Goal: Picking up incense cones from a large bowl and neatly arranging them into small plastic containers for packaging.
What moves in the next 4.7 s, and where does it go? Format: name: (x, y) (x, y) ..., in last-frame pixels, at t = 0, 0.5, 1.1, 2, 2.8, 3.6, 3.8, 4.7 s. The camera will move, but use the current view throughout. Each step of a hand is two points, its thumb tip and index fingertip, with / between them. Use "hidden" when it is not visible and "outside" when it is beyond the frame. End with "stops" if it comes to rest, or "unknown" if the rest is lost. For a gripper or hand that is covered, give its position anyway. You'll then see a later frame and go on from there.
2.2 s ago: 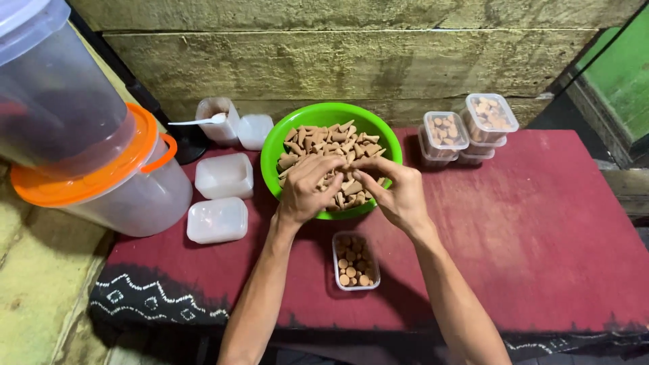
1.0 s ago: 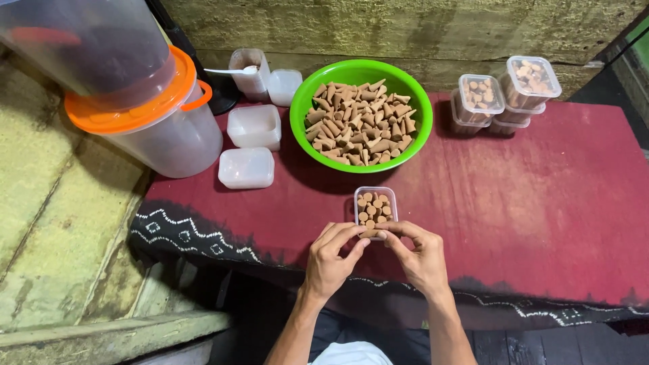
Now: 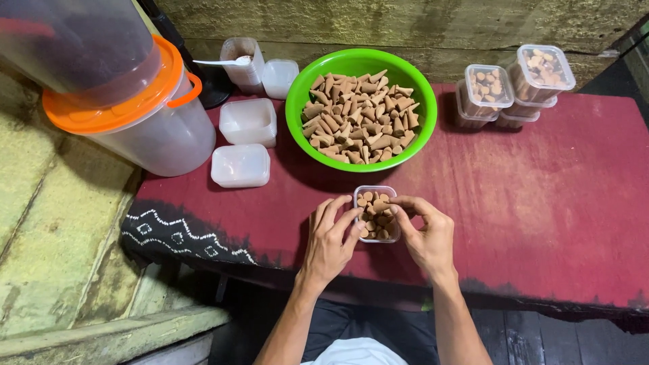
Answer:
brown incense cone: (381, 207) (382, 208) (371, 213) (373, 204) (389, 199) (367, 202) (363, 203) hidden
left hand: (363, 223)/(360, 212) (361, 220)/(361, 208) (365, 219)/(363, 211) (361, 204)/(363, 200) (345, 216)/(361, 208) (356, 201)/(359, 198) (353, 200)/(359, 197) (357, 205)/(367, 204)
right hand: (393, 207)/(390, 200) (394, 206)/(392, 202) (374, 221)/(370, 207) (378, 211)/(380, 198) (394, 209)/(398, 194) (375, 209)/(371, 197) (375, 211)/(371, 201) (368, 218)/(375, 205)

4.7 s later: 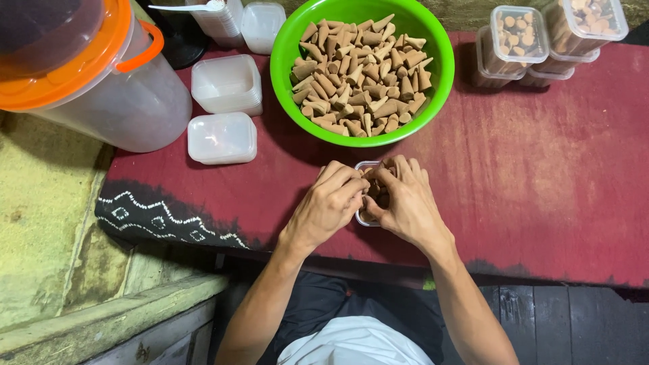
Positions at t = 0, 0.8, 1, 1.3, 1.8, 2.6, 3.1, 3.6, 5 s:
left hand: (355, 189)/(366, 189) (346, 185)/(356, 184) (346, 184)/(357, 185) (347, 184)/(359, 185) (347, 185)/(357, 186) (354, 188)/(364, 187) (352, 188)/(362, 187) (348, 186)/(357, 185) (356, 207)/(359, 204)
right hand: (367, 201)/(375, 186) (379, 199)/(383, 195) (372, 206)/(380, 201) (369, 205)/(375, 200) (372, 205)/(377, 203) (377, 189)/(375, 184) (372, 191)/(378, 184) (366, 195)/(372, 181) (367, 183)/(366, 178)

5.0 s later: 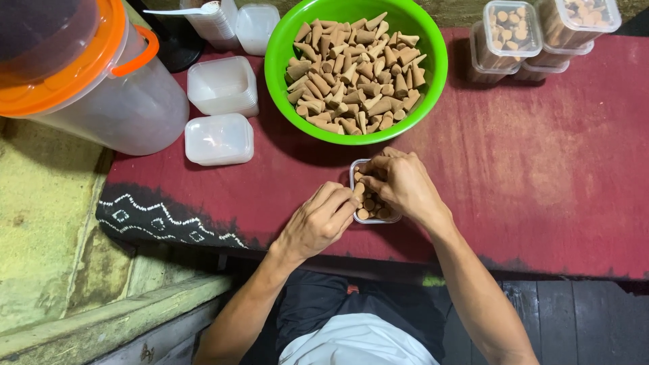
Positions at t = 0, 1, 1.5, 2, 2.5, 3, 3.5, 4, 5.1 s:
left hand: (354, 203)/(357, 201) (361, 188)/(362, 192) (358, 190)/(357, 192) (359, 191)/(360, 190) (354, 183)/(357, 181) (366, 218)/(355, 191) (375, 232)/(357, 191) (350, 202)/(339, 177) (351, 194)/(350, 185)
right hand: (366, 180)/(366, 174) (371, 183)/(369, 176) (389, 181)/(386, 171) (391, 187)/(393, 169) (394, 187)/(395, 167) (398, 189)/(399, 171) (400, 184)/(405, 168) (399, 187)/(402, 172) (404, 191)/(407, 171)

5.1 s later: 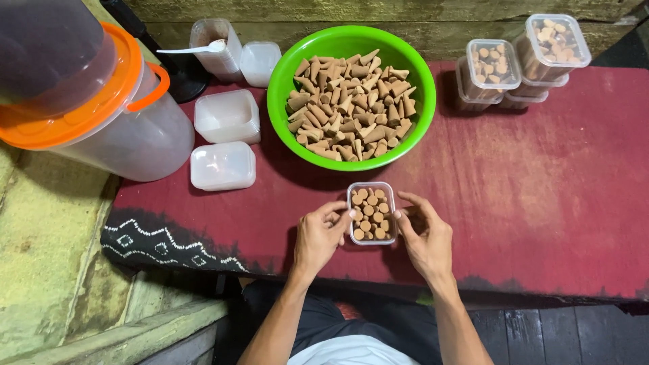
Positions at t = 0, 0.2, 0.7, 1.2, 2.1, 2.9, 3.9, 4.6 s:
clear plastic lid: (222, 165) (222, 165) (222, 165) (222, 165) (222, 165) (220, 163) (244, 188) (380, 213)
left hand: (348, 216)/(348, 208) (350, 212)/(351, 200) (342, 206)/(345, 186) (350, 217)/(340, 194) (340, 217)/(339, 199) (208, 176)/(182, 162) (210, 201)/(187, 185) (351, 215)/(353, 192)
right hand: (399, 213)/(401, 194) (398, 218)/(404, 195) (399, 198)/(403, 186) (402, 209)/(401, 193) (403, 209)/(400, 191) (253, 171)/(254, 151) (263, 189)/(267, 151) (394, 192)/(395, 182)

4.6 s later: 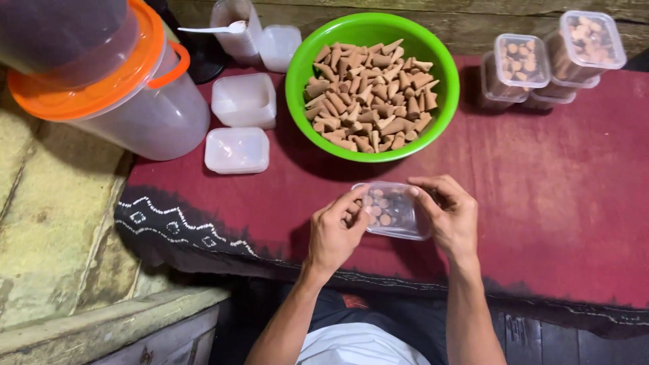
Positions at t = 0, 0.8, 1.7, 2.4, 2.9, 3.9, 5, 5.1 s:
small clear plastic container of cones: (376, 209) (376, 209) (391, 213) (392, 214) (391, 214) (392, 215) (389, 223) (388, 228)
clear plastic lid: (391, 210) (381, 205) (394, 223) (392, 215) (390, 214) (391, 215) (387, 224) (387, 229)
left hand: (362, 211)/(366, 187) (352, 209)/(352, 188) (371, 201)/(368, 185) (372, 196)/(372, 179) (370, 191)/(373, 180) (373, 187)/(376, 182) (369, 205)/(367, 176) (368, 197)/(363, 176)
right hand: (408, 189)/(410, 179) (396, 182)/(392, 175) (418, 222)/(422, 203) (414, 228)/(416, 202) (412, 188)/(413, 180) (407, 187)/(403, 189) (421, 216)/(418, 207) (416, 217)/(417, 219)

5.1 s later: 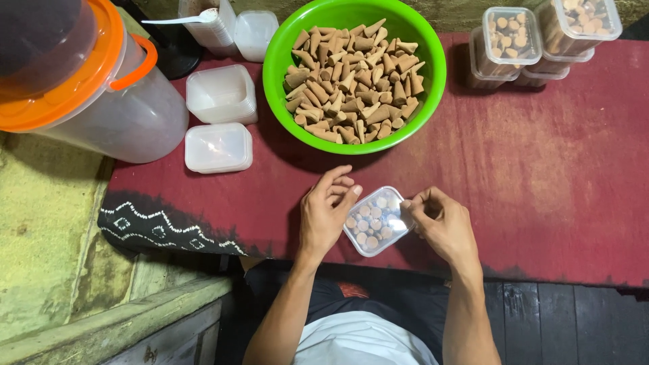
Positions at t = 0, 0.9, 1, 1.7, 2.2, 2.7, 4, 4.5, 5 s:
small clear plastic container of cones: (377, 221) (376, 213) (376, 211) (377, 212) (377, 212) (393, 213) (528, 39) (528, 26) (530, 23)
clear plastic lid: (377, 221) (376, 212) (376, 210) (377, 211) (377, 211) (394, 211) (534, 30) (534, 17) (535, 14)
left hand: (355, 191)/(349, 168) (352, 206)/(344, 184) (356, 207)/(348, 184) (357, 218)/(351, 199) (358, 211)/(353, 197) (374, 229)/(365, 201) (499, 71)/(483, 44) (484, 73)/(483, 45) (484, 75)/(485, 44)
right hand: (406, 207)/(408, 210) (399, 221)/(397, 205) (396, 216)/(399, 195) (396, 221)/(398, 197) (397, 211)/(396, 194) (406, 234)/(410, 203) (545, 67)/(555, 54) (536, 69)/(566, 40) (531, 78)/(567, 38)

